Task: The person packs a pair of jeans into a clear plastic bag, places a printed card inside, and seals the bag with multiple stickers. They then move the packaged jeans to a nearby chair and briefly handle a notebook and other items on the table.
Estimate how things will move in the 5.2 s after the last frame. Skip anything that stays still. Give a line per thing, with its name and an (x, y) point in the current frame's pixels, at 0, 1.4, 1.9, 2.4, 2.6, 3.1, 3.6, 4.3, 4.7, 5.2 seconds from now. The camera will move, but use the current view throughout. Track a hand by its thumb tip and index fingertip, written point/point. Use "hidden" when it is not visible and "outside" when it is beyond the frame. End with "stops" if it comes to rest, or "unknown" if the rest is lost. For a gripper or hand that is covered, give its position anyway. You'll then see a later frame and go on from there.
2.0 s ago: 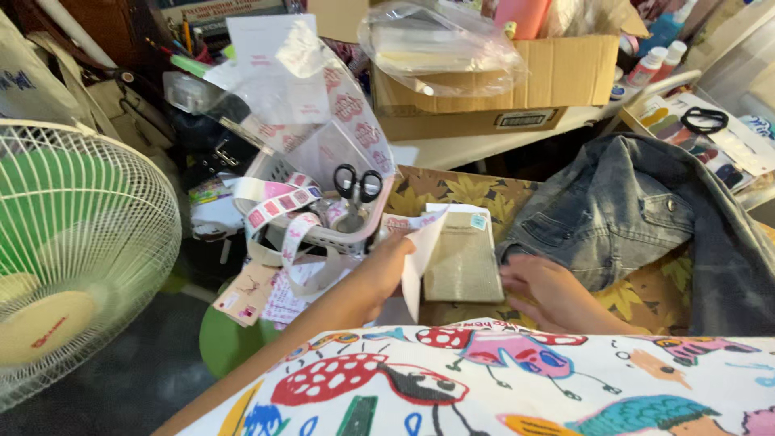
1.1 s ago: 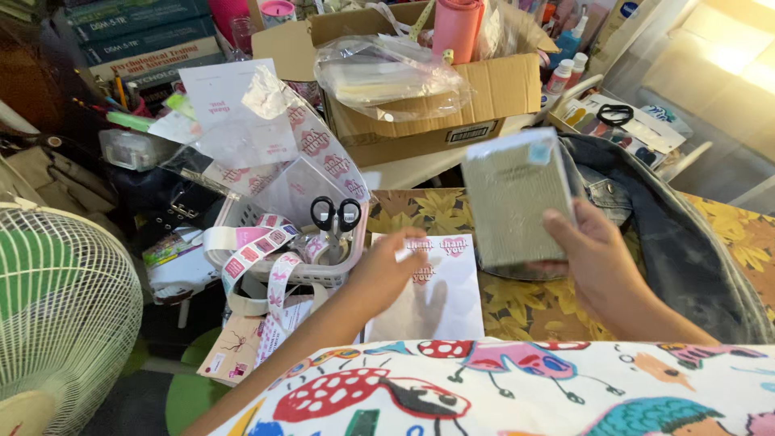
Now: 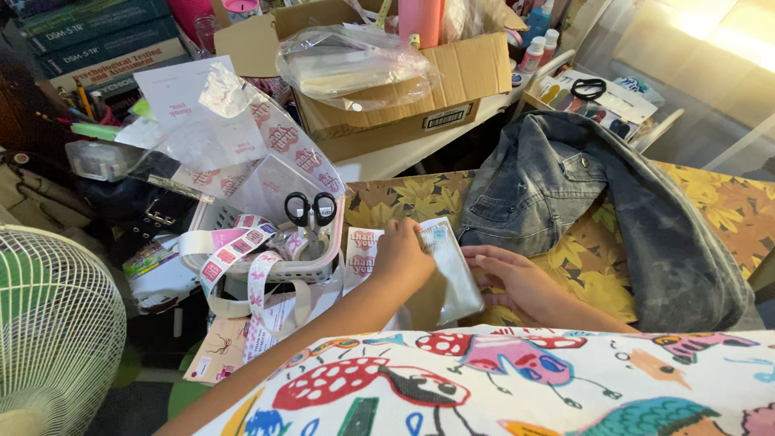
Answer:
small olive-covered notebook: (443, 281) (395, 163) (394, 159) (383, 160) (377, 158) (369, 168) (355, 171) (353, 170) (350, 162) (388, 172)
white hello receipt card: hidden (565, 149) (549, 145) (583, 156) (610, 126) (529, 153) (512, 150) (510, 148) (517, 139) (512, 165)
left hand: (425, 253)/(415, 228) (272, 73)/(280, 82) (280, 41)/(288, 45) (271, 40)/(281, 41) (262, 33)/(271, 32) (253, 43)/(263, 38) (246, 51)/(256, 44) (234, 49)/(245, 34) (232, 54)/(244, 37) (296, 124)/(311, 109)
right hand: (476, 259)/(456, 255) (580, 146)/(537, 157) (595, 149)/(543, 149) (595, 148)/(557, 159) (605, 138)/(566, 158) (580, 136)/(530, 143) (565, 137)/(552, 90) (558, 141)/(564, 88) (564, 134)/(558, 112) (524, 173)/(506, 149)

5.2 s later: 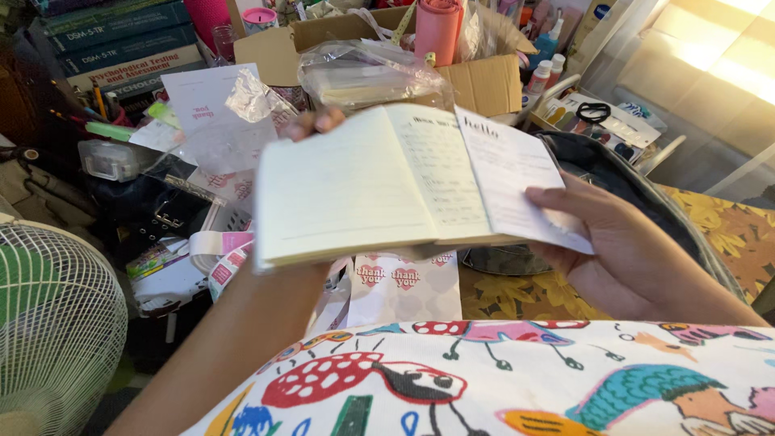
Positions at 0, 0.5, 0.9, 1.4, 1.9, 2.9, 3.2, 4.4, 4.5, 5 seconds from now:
small olive-covered notebook: (400, 182) (410, 244) (402, 292) (410, 310) (438, 293) (438, 293) (438, 293) hidden hidden hidden
white hello receipt card: (523, 179) (471, 218) (438, 256) (452, 263) (452, 263) hidden hidden hidden hidden hidden
gray camouflage jeans: (630, 188) (630, 188) (630, 188) (630, 188) (630, 188) (738, 166) outside (682, 236) (685, 233) (684, 228)
left hand: (314, 132)/(329, 119) (318, 177)/(329, 164) (399, 245)/(397, 232) (426, 259)/(419, 242) (415, 232)/(404, 211) (466, 219)/(442, 220) (518, 197)/(496, 181) (447, 277)/(436, 271) (433, 234)/(416, 226) (444, 184)/(427, 183)
right hand: (535, 187)/(516, 164) (479, 239)/(481, 195) (446, 271)/(446, 227) (544, 243)/(527, 227) (675, 254)/(676, 240) (666, 280)/(696, 252) (733, 249)/(729, 238) (719, 239)/(715, 237) (705, 233)/(702, 234) (731, 269)/(741, 267)

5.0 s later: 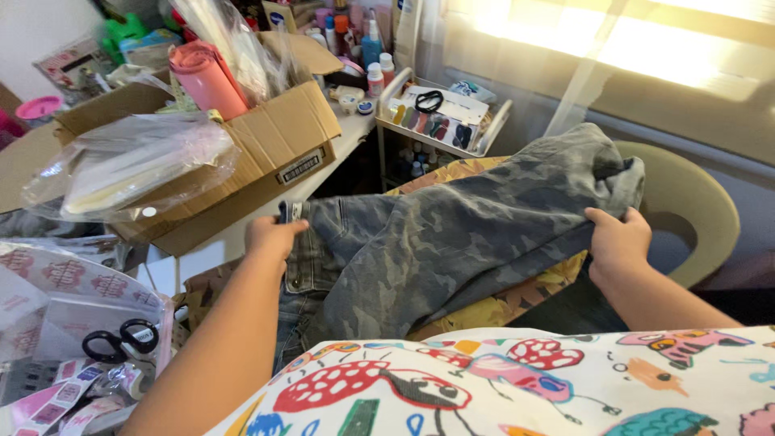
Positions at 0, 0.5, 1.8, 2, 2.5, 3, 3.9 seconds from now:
gray camouflage jeans: (448, 248) (397, 247) (454, 258) (460, 259) (447, 260) (433, 258) (485, 261)
left hand: (306, 226)/(293, 228) (226, 223)/(210, 219) (404, 355)/(409, 346) (401, 347)/(414, 346) (408, 377)/(408, 373) (320, 281)/(313, 283) (468, 216)/(446, 224)
right hand: (591, 211)/(600, 204) (568, 241)/(581, 239) (670, 179)/(675, 181) (597, 171)/(611, 149) (520, 77)/(518, 72) (591, 191)/(584, 184) (718, 214)/(688, 201)

